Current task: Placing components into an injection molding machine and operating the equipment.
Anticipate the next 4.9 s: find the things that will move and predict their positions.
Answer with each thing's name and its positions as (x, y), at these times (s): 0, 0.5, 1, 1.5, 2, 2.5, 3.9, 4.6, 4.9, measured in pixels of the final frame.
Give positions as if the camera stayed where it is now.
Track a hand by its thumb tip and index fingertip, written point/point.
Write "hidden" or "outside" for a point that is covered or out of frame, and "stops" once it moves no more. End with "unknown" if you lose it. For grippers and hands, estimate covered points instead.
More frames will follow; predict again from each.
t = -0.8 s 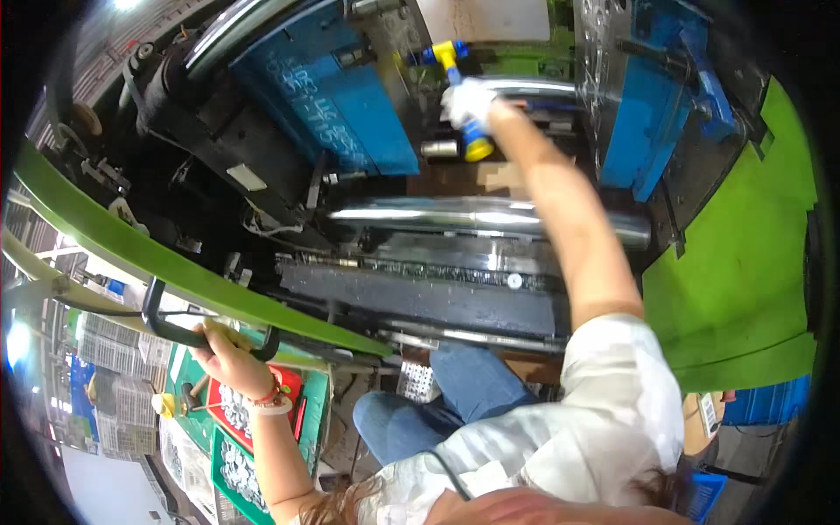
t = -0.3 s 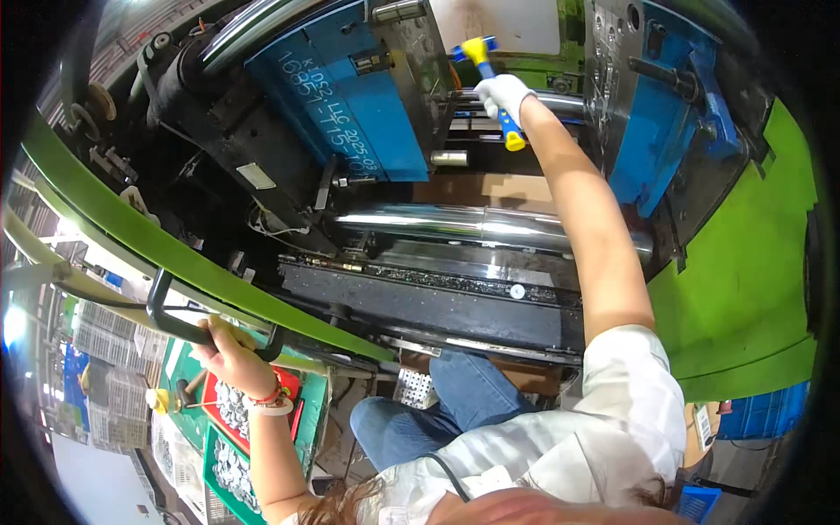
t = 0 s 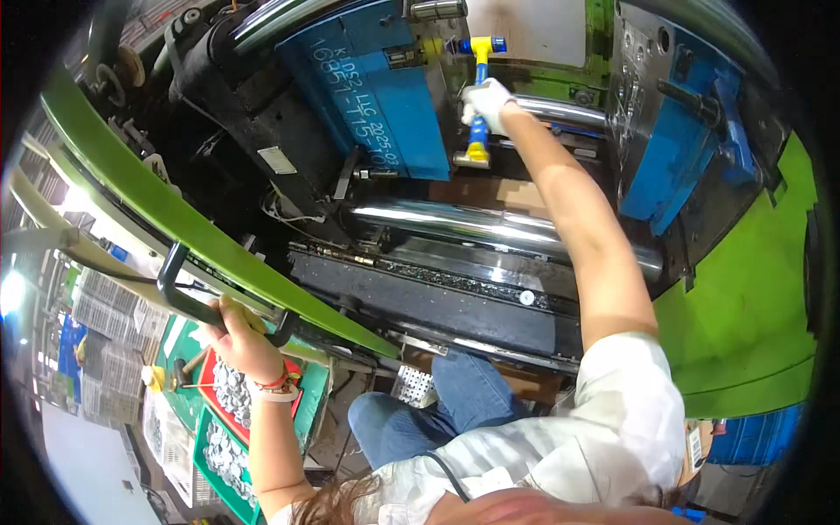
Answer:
blue and yellow mallet: (480, 100) (497, 95) (514, 80) (534, 79) (531, 82) (504, 65) (501, 76) (512, 78) (513, 83)
right hand: (460, 96)/(461, 104) (477, 93)/(483, 96) (496, 69)/(501, 72) (519, 66)/(520, 69) (519, 68)/(520, 72) (500, 50)/(502, 51) (482, 66)/(487, 69) (490, 73)/(498, 73) (494, 74)/(498, 77)

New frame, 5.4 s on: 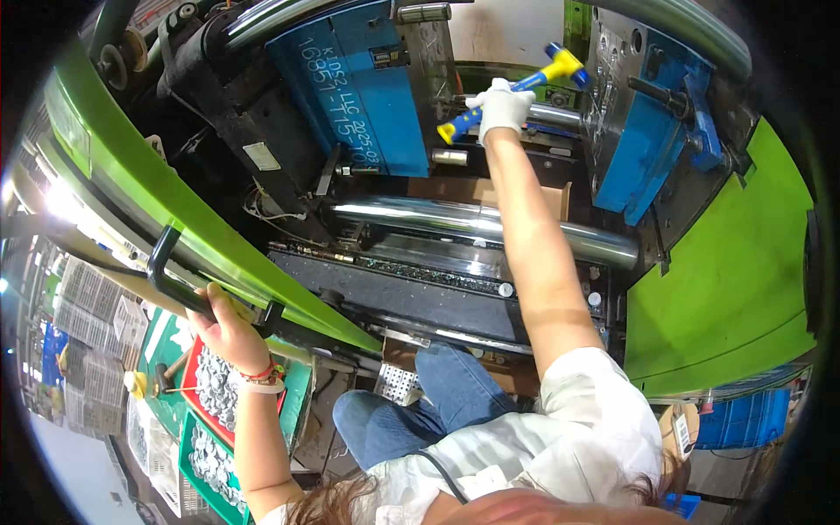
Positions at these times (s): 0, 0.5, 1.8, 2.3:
blue and yellow mallet: (507, 96) (492, 108) (512, 139) (467, 151)
right hand: (488, 82)/(495, 87) (477, 96)/(478, 100) (497, 127)/(498, 129) (464, 133)/(463, 137)

